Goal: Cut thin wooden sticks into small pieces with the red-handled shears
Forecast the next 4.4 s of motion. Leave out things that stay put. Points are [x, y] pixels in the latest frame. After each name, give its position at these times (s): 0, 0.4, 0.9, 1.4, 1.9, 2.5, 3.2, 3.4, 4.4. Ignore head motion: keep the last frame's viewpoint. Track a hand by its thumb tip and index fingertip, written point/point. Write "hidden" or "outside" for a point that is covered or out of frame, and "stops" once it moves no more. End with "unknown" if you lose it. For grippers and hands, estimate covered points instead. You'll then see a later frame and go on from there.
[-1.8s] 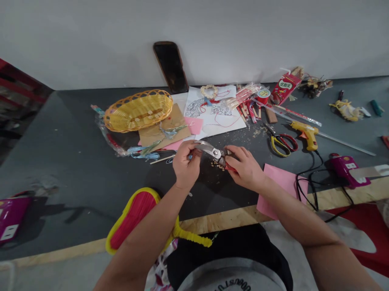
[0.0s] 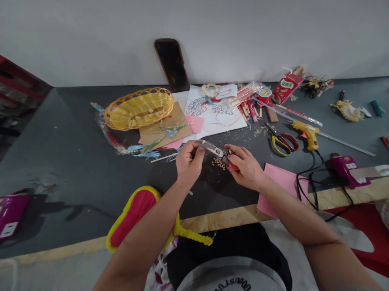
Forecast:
left hand: [205, 145]/[206, 149] [207, 146]/[207, 150] [208, 146]/[209, 150] [209, 147]/[210, 152] [211, 148]/[210, 153] [211, 150]/[209, 154] stops
right hand: [230, 166]/[224, 163] [231, 165]/[226, 161] [235, 164]/[226, 152] [237, 164]/[226, 146] [237, 165]/[227, 152] [236, 162]/[227, 145] stops

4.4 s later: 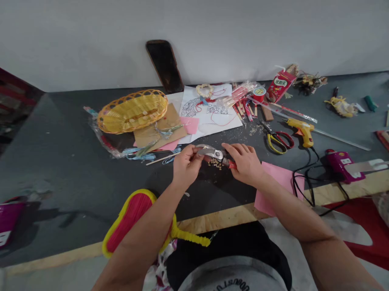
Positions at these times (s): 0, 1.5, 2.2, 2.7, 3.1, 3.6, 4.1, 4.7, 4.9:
red-handled shears: [220, 156] [237, 134] [219, 149] [217, 153] stops
short thin wooden stick: [201, 150] [201, 147] [192, 139] [196, 143] [196, 143] [198, 145] stops
left hand: [205, 151]/[206, 157] [204, 147]/[202, 150] [197, 143]/[196, 145] [200, 144]/[198, 150] [200, 144]/[198, 151] [199, 147]/[201, 153] stops
right hand: [232, 163]/[222, 145] [238, 144]/[245, 151] [227, 160]/[223, 154] [224, 163]/[221, 158] [226, 163]/[222, 157] [230, 165]/[221, 152] [231, 163]/[220, 146] [230, 165]/[220, 152] [229, 164]/[221, 149]

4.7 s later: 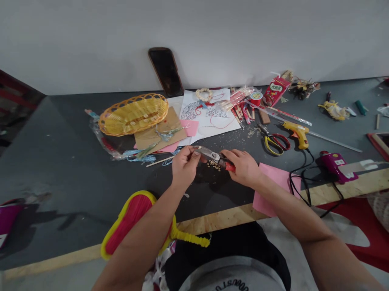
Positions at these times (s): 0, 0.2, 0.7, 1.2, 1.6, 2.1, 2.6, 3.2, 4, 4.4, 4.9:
small wooden ring ornament with tassel: [204, 95] [204, 95] [204, 95] [204, 95] [204, 95] [204, 92] [209, 90] [204, 89] [199, 85] stops
right hand: [229, 167]/[219, 154] [228, 165]/[219, 151] [221, 168]/[220, 146] [222, 120]/[217, 115] [217, 96]/[215, 101] [213, 88]/[212, 89] [213, 78]/[213, 81] [208, 83]/[207, 81] [201, 80]/[200, 79] [207, 80]/[205, 77] [205, 81]/[206, 83]

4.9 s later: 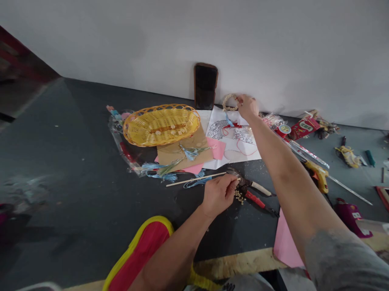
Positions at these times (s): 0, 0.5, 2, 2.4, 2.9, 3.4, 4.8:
short thin wooden stick: [238, 179] [238, 179] [238, 179] [238, 179] [239, 179] [239, 178] [247, 181]
small wooden ring ornament with tassel: [231, 103] [226, 104] [228, 100] [230, 102] [232, 103] [234, 104] [242, 109]
left hand: [235, 181]/[237, 182] [235, 181]/[237, 182] [235, 181]/[238, 182] [235, 181]/[237, 182] [235, 181]/[237, 182] [235, 181]/[238, 182] [246, 186]/[243, 184]
right hand: [237, 101]/[237, 102] [230, 102]/[229, 100] [234, 100]/[232, 98] [239, 103]/[236, 105] [241, 103]/[237, 98] [242, 102]/[240, 101] [278, 239]/[265, 230]

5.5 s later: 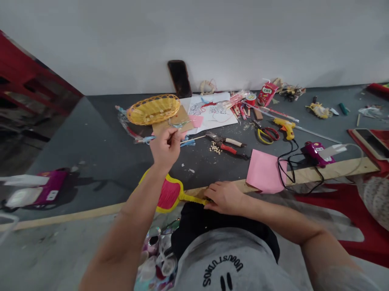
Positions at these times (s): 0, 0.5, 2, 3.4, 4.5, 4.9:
red-handled shears: [222, 143] [222, 143] [222, 143] [233, 126] [217, 140] [215, 142]
short thin wooden stick: hidden hidden [204, 136] [204, 136] [197, 132] [198, 133]
left hand: [179, 131]/[180, 134] [185, 140]/[185, 143] [203, 138]/[204, 139] [203, 137]/[204, 139] [197, 133]/[198, 133] [199, 134]/[199, 136]
right hand: [205, 209]/[207, 197] [218, 179]/[218, 176] [232, 131]/[230, 130] [231, 128]/[233, 131] [224, 146]/[219, 145] [223, 147]/[218, 146]

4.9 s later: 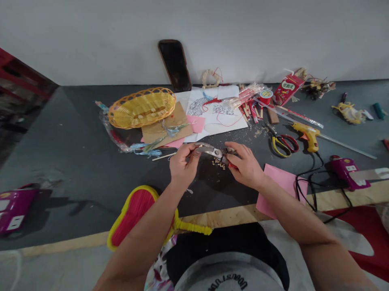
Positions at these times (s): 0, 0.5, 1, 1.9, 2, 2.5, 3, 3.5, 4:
left hand: [200, 149]/[200, 148] [201, 149]/[202, 149] [201, 151]/[204, 152] [203, 151]/[203, 154] [204, 153]/[204, 156] [205, 153]/[205, 156] [206, 154]/[206, 159] [206, 154]/[207, 159] [206, 154]/[205, 155]
right hand: [230, 162]/[223, 161] [228, 163]/[222, 161] [231, 166]/[220, 149] [234, 166]/[220, 150] [234, 167]/[220, 150] [232, 168]/[219, 154] [234, 167]/[220, 150] [233, 168]/[220, 153] [234, 167]/[220, 150]

